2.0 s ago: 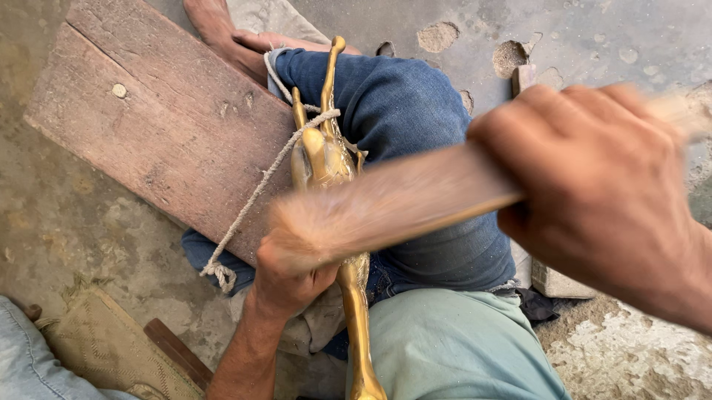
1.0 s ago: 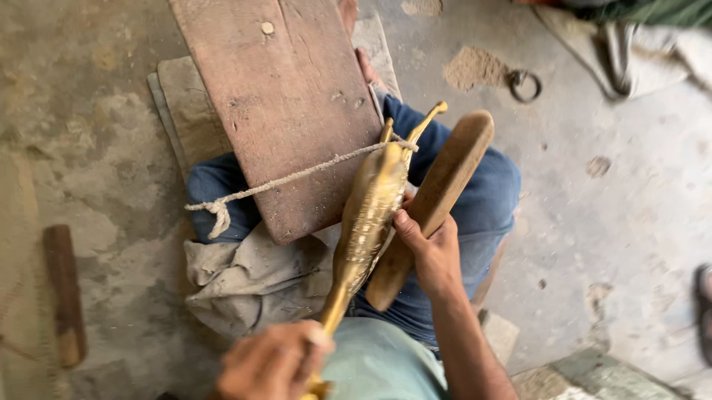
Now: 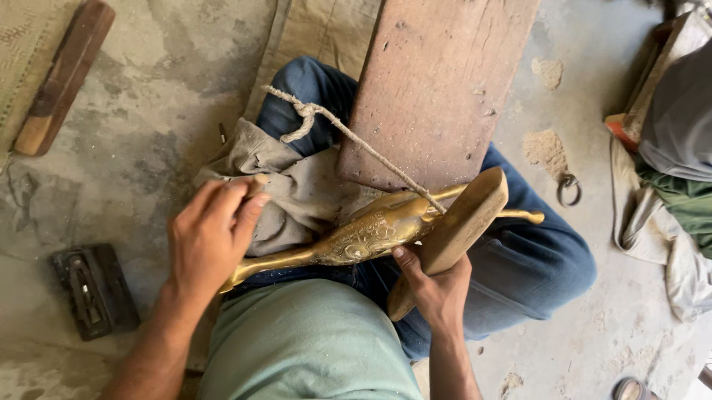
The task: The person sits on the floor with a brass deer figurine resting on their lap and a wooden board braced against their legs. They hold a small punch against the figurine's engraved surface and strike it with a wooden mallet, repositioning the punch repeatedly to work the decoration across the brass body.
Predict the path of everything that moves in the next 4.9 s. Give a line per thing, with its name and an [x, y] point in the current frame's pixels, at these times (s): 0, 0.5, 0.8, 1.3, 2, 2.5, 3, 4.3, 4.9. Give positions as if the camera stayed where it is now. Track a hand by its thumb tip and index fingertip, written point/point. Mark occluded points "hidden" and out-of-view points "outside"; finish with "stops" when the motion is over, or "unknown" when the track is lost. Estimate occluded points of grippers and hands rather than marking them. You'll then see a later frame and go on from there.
brass deer figurine: [373, 231] [373, 227] [374, 228] [369, 237] [382, 234] [352, 238] [377, 237] [366, 231] [369, 231]
wooden mallet stick: [451, 239] [509, 293] [555, 297] [597, 257] [509, 233] [441, 224] [501, 231] [482, 205] [454, 193]
small metal punch: [255, 186] [338, 190] [345, 191] [396, 209] hidden hidden hidden hidden hidden
left hand: [268, 193]/[256, 185] [355, 208]/[344, 199] [366, 216]/[356, 203] [395, 233]/[398, 198] [393, 224]/[405, 199] [370, 228]/[362, 214] [382, 230]/[378, 214] [379, 222]/[374, 208] [377, 223]/[370, 202]
right hand: [397, 250]/[416, 237] [460, 311]/[500, 283] [501, 317]/[542, 294] [568, 294]/[617, 250] [572, 260]/[554, 192] [508, 246]/[458, 154] [584, 271]/[540, 195] [548, 221]/[517, 147] [516, 213]/[482, 137]

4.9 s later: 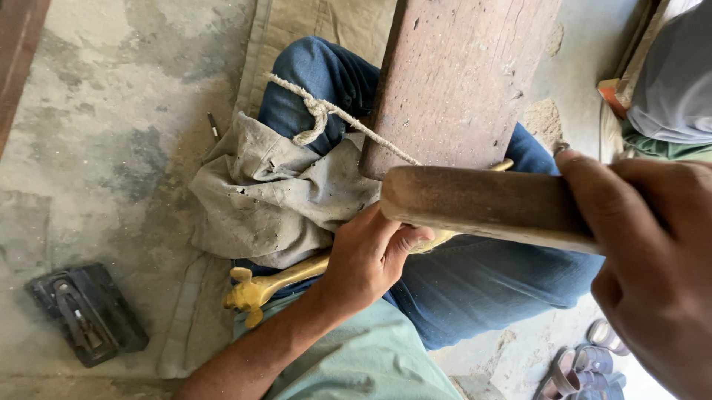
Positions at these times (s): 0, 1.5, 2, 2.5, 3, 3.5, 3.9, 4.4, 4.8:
brass deer figurine: [418, 241] [408, 241] [387, 240] [404, 241] [397, 238] [400, 243] [381, 240] [390, 238] [394, 223]
wooden mallet stick: [534, 209] [541, 183] [505, 210] [499, 209] [491, 218] [449, 205] [447, 233] [457, 208] [384, 270]
left hand: [428, 233]/[420, 212] [415, 228]/[407, 215] [415, 236]/[400, 221] [410, 235]/[400, 219] [405, 238]/[399, 225] [400, 238]/[392, 218] [402, 240]/[394, 230] [402, 245]/[395, 231] [410, 246]/[406, 228]
right hand: [605, 230]/[578, 152] [582, 218]/[596, 126] [571, 213]/[534, 151] [558, 217]/[522, 147] [552, 236]/[495, 154] [503, 205]/[467, 137] [496, 219]/[466, 161] [452, 209]/[417, 163] [450, 232]/[407, 182]

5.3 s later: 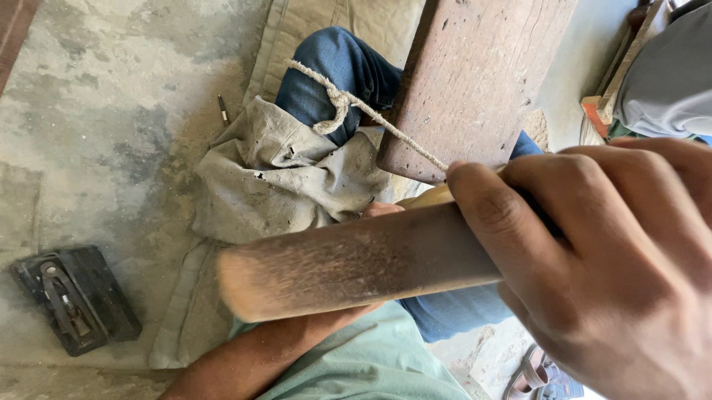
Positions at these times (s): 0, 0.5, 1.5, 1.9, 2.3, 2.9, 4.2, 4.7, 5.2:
brass deer figurine: [412, 211] [400, 222] [449, 252] [445, 253] [447, 253] [446, 249] stops
wooden mallet stick: [439, 247] [455, 225] [590, 297] [576, 309] [591, 338] [516, 309] [544, 307] [540, 303] [629, 320]
small metal punch: hidden hidden [488, 221] [493, 247] [487, 251] [479, 254] [482, 249] [481, 248] [484, 237]
left hand: [413, 237]/[412, 224] [413, 234]/[416, 224] [479, 244]/[502, 216] [469, 252]/[509, 238] [461, 240]/[504, 242] [463, 247]/[496, 248] [453, 234]/[497, 238] [451, 236]/[501, 239] [454, 231]/[496, 224]
right hand: [491, 210]/[465, 167] [470, 188]/[458, 165] [542, 307]/[556, 310] [539, 317]/[564, 326] [539, 323]/[575, 325] [530, 326]/[557, 317] [544, 321]/[584, 309] [542, 322]/[571, 307] [561, 310]/[607, 287]

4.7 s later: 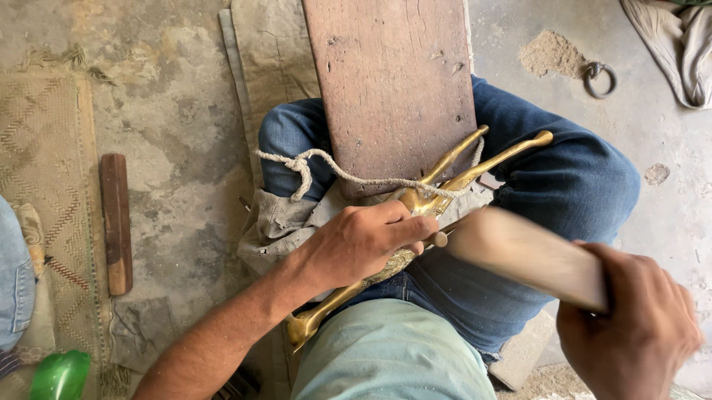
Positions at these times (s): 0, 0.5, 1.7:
wooden mallet stick: [551, 264] [650, 252] [541, 208]
small metal punch: [434, 238] [434, 226] [425, 217]
left hand: [406, 237]/[441, 224] [408, 231]/[434, 211] [416, 237]/[423, 214]
right hand: [564, 284]/[587, 257] [570, 265]/[598, 223] [563, 242]/[580, 188]

